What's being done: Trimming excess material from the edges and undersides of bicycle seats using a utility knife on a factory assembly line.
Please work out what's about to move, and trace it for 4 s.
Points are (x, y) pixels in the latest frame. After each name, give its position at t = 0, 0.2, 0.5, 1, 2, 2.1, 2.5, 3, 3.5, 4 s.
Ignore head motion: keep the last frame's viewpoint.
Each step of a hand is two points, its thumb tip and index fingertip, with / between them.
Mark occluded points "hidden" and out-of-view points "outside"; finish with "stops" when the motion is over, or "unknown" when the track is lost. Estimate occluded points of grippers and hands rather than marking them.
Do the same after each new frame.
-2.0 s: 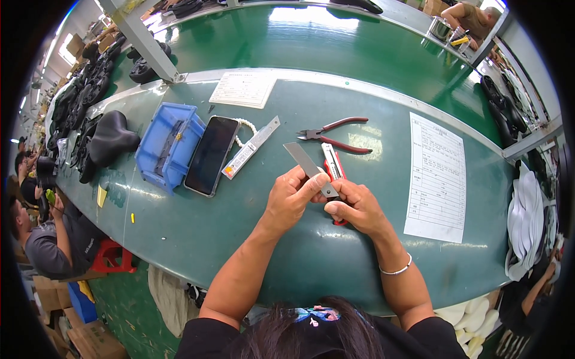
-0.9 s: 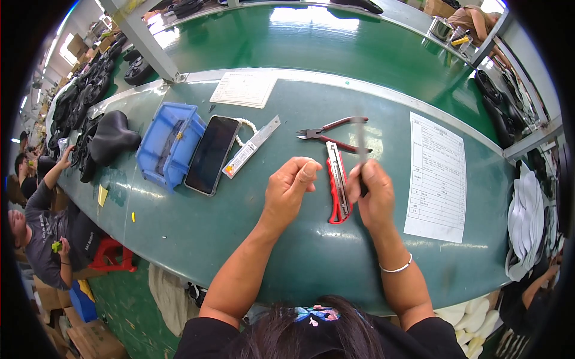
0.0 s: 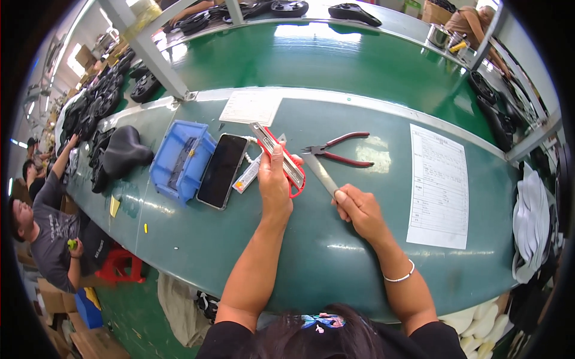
red utility knife: (279, 158) (270, 159) (269, 160) (305, 171) (322, 172) (323, 172) (334, 169) (446, 152) (483, 128) (443, 181)
knife blade with black slider: (323, 176) (315, 186) (314, 189) (316, 177) (316, 160) (317, 159) (327, 153) (456, 141) (489, 119) (455, 171)
black bicycle seat: hidden hidden hidden (486, 115) (486, 115) (486, 115) (486, 115) (486, 115) (486, 115) (425, 120)
left hand: (276, 146)/(285, 143) (253, 149)/(271, 141) (252, 151)/(271, 142) (294, 161)/(310, 156) (309, 174)/(330, 163) (312, 174)/(333, 165) (325, 177)/(341, 163) (353, 188)/(354, 187) (336, 191)/(339, 199) (354, 193)/(344, 170)
right hand: (341, 191)/(338, 203) (334, 199)/(335, 210) (335, 202)/(336, 216) (344, 185)/(330, 182) (334, 208)/(337, 171) (334, 208)/(339, 173) (342, 205)/(346, 178) (430, 151)/(438, 140) (475, 121)/(480, 120) (427, 185)/(431, 173)

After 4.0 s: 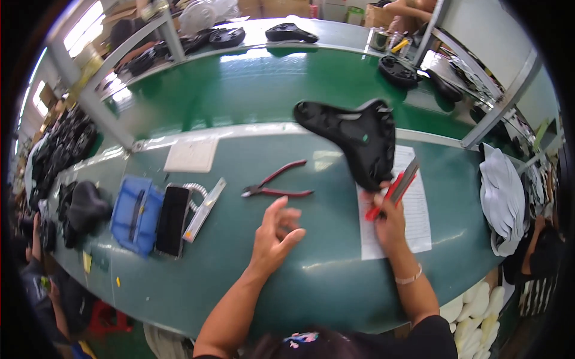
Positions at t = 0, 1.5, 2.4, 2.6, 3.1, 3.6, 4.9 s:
red utility knife: (395, 190) (326, 294) (329, 317) (328, 275) (329, 248) (332, 247) (356, 293)
knife blade with black slider: (406, 178) (307, 281) (315, 301) (310, 261) (317, 233) (319, 233) (342, 282)
black bicycle seat: (359, 139) (217, 308) (223, 314) (235, 291) (250, 254) (260, 242) (283, 316)
black and white trim strip: hidden (275, 291) (240, 290) (258, 268) (278, 235) (263, 213) (299, 280)
left hand: (299, 225)/(288, 203) (292, 288)/(279, 293) (242, 272)/(252, 273) (271, 240)/(280, 241) (300, 222)/(280, 210) (295, 171)/(288, 189) (305, 284)/(293, 269)
right hand: (378, 199)/(382, 185) (339, 310)/(321, 289) (340, 334)/(330, 311) (337, 290)/(324, 264) (337, 263)/(330, 235) (339, 261)/(337, 231) (372, 307)/(353, 286)

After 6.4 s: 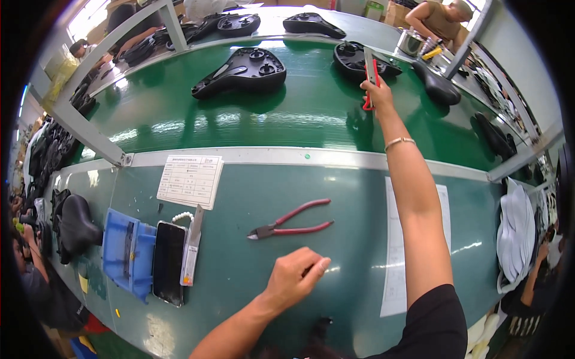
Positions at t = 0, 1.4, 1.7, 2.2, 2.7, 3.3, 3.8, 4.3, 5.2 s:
red utility knife: (371, 79) (364, 328) outside (379, 312) (353, 333) (352, 324) (355, 324) (380, 349) outside
knife blade with black slider: (369, 65) (341, 322) (339, 350) (382, 288) (339, 324) (342, 312) (335, 326) (368, 341) (395, 353)
black bicycle seat: (359, 61) (274, 288) (273, 312) (289, 314) (289, 323) (294, 294) (322, 330) (321, 331) (302, 323)
black and white trim strip: hidden hidden hidden (349, 328) (316, 338) (305, 321) outside (237, 318) (274, 344)
left hand: (327, 262)/(320, 265) (275, 303)/(277, 296) (240, 327)/(247, 312) (235, 334)/(206, 321) (318, 336)/(302, 341) (301, 310)/(294, 308) outside (227, 336)/(235, 327) (178, 331)/(168, 306)
right hand: (360, 84)/(363, 77) (371, 336)/(353, 328) outside/(355, 354) (364, 326)/(373, 292) (367, 345)/(360, 332) (358, 340)/(356, 321) (376, 324)/(352, 324) outside/(382, 348) outside/(398, 350)

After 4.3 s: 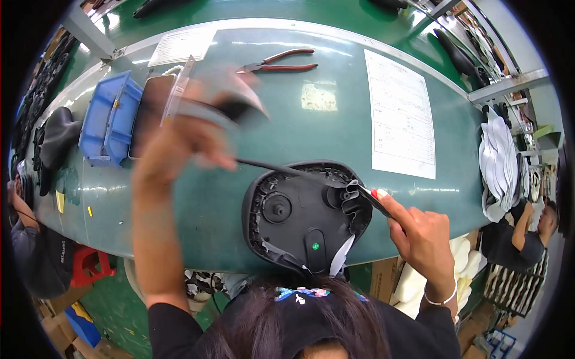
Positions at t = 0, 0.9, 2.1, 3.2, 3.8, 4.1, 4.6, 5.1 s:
red utility knife: (379, 203) (394, 240) (393, 214) outside (381, 56) (355, 208) (378, 163) (345, 211)
knife blade with black slider: (364, 191) (396, 215) (386, 199) outside (357, 86) (330, 221) (342, 150) (340, 198)
black bicycle seat: (305, 218) (283, 214) outside stops
black bicycle seat: (388, 3) (388, 3) (388, 3) (388, 3) outside (362, 76) (349, 153) (296, 164)
black and white trim strip: (220, 112) (259, 150) (220, 132) (208, 106) stops
left hand: (203, 156)/(213, 157) (166, 46)/(159, 52) (174, 155)/(164, 157) (319, 119)/(317, 118) (309, 101)/(307, 100) (280, 65)/(297, 75) (305, 99)/(298, 103) (262, 130)/(263, 130)
right hand: (397, 223)/(382, 195) (373, 254)/(398, 213) (367, 228)/(379, 205) outside (365, 59)/(369, 44) (359, 196)/(352, 188) (379, 172)/(366, 148) (347, 232)/(352, 197)

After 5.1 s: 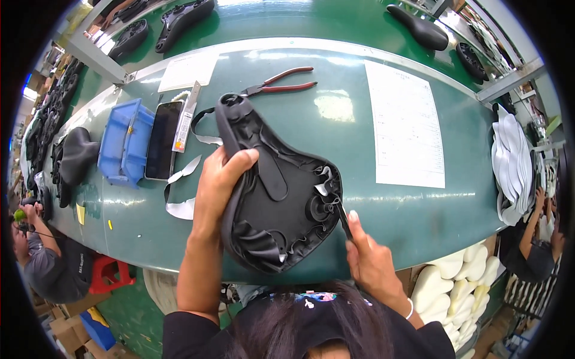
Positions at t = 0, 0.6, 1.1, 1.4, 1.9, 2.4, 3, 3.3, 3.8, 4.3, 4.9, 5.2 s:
red utility knife: (347, 226) (395, 157) (356, 196) (350, 223) (357, 239) (361, 185) (356, 187) (356, 198) (357, 227) (367, 264) (434, 192) (423, 157)
knife blade with black slider: (341, 214) (398, 128) (340, 184) (342, 207) (351, 225) (349, 157) (342, 175) (343, 188) (345, 217) (357, 246) (450, 166) (429, 134)
black bicycle seat: (274, 193) (283, 215) (288, 222) (288, 218) (295, 221) (291, 213) (288, 196) (285, 196) (283, 247) (294, 248) (247, 30) outside
black and white trim strip: (187, 171) (187, 171) (187, 171) (187, 171) (187, 171) (187, 171) (187, 171) (187, 171) (187, 171) (187, 171) (207, 136) (276, 255)
short black and white trim strip: hidden (357, 172) (313, 165) (230, 129) (270, 119) (270, 119) (270, 119) (270, 119) (270, 119) (270, 119) (270, 115) (337, 251)
long black and white trim strip: hidden hidden hidden hidden hidden (339, 203) (325, 169) (285, 158) (195, 209) (163, 150) (250, 233) hidden
left hand: (258, 155)/(261, 153) (238, 205)/(206, 186) (323, 180)/(304, 185) (216, 124)/(254, 129) (285, 170)/(270, 165) (274, 166)/(257, 161) (318, 172)/(316, 170) (265, 135)/(272, 141) (113, 169)/(133, 177) (171, 113)/(187, 139) (250, 138)/(246, 125) (226, 260)/(218, 240)
right hand: (351, 246)/(351, 213) (377, 165)/(391, 135) (370, 214)/(357, 184) (363, 246)/(351, 213) (367, 261)/(363, 227) (354, 211)/(357, 172) (371, 205)/(357, 177) (384, 213)/(365, 188) (382, 243)/(362, 216) (364, 279)/(370, 245) (430, 186)/(440, 171) (412, 157)/(420, 142)

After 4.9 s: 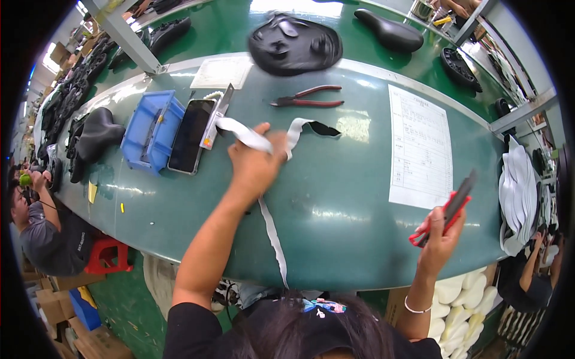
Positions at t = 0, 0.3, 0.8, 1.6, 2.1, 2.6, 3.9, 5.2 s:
red utility knife: (445, 215) (438, 183) (416, 63) (354, 252) (395, 202) (375, 254) (365, 248) (357, 221)
knife blade with black slider: (462, 193) (446, 162) (421, 48) (330, 260) (368, 189) (366, 237) (358, 230) (349, 205)
black bicycle seat: (295, 45) (266, 10) stops
black bicycle seat: (391, 32) (391, 32) (391, 32) (332, 168) (316, 189) (304, 217) (306, 228) (297, 211)
black and white trim strip: (247, 136) (294, 257) (290, 261) (284, 267) (284, 267) hidden hidden hidden
short black and white trim strip: (305, 127) (351, 261) hidden hidden hidden hidden hidden hidden
black and gray trim strip: hidden hidden hidden hidden hidden hidden (297, 181) (292, 148)
left hand: (285, 146)/(282, 133) (246, 254)/(240, 235) (344, 137)/(340, 140) (310, 104)/(322, 114) (331, 142)/(327, 134) (286, 175)/(283, 163) (278, 158)/(276, 179) (279, 114)/(284, 141)
right hand: (442, 209)/(452, 197) (428, 182)/(438, 169) (406, 54)/(413, 50) (368, 240)/(359, 233) (398, 216)/(381, 194) (373, 264)/(388, 233) (370, 270)/(371, 236) (367, 241)/(366, 210)

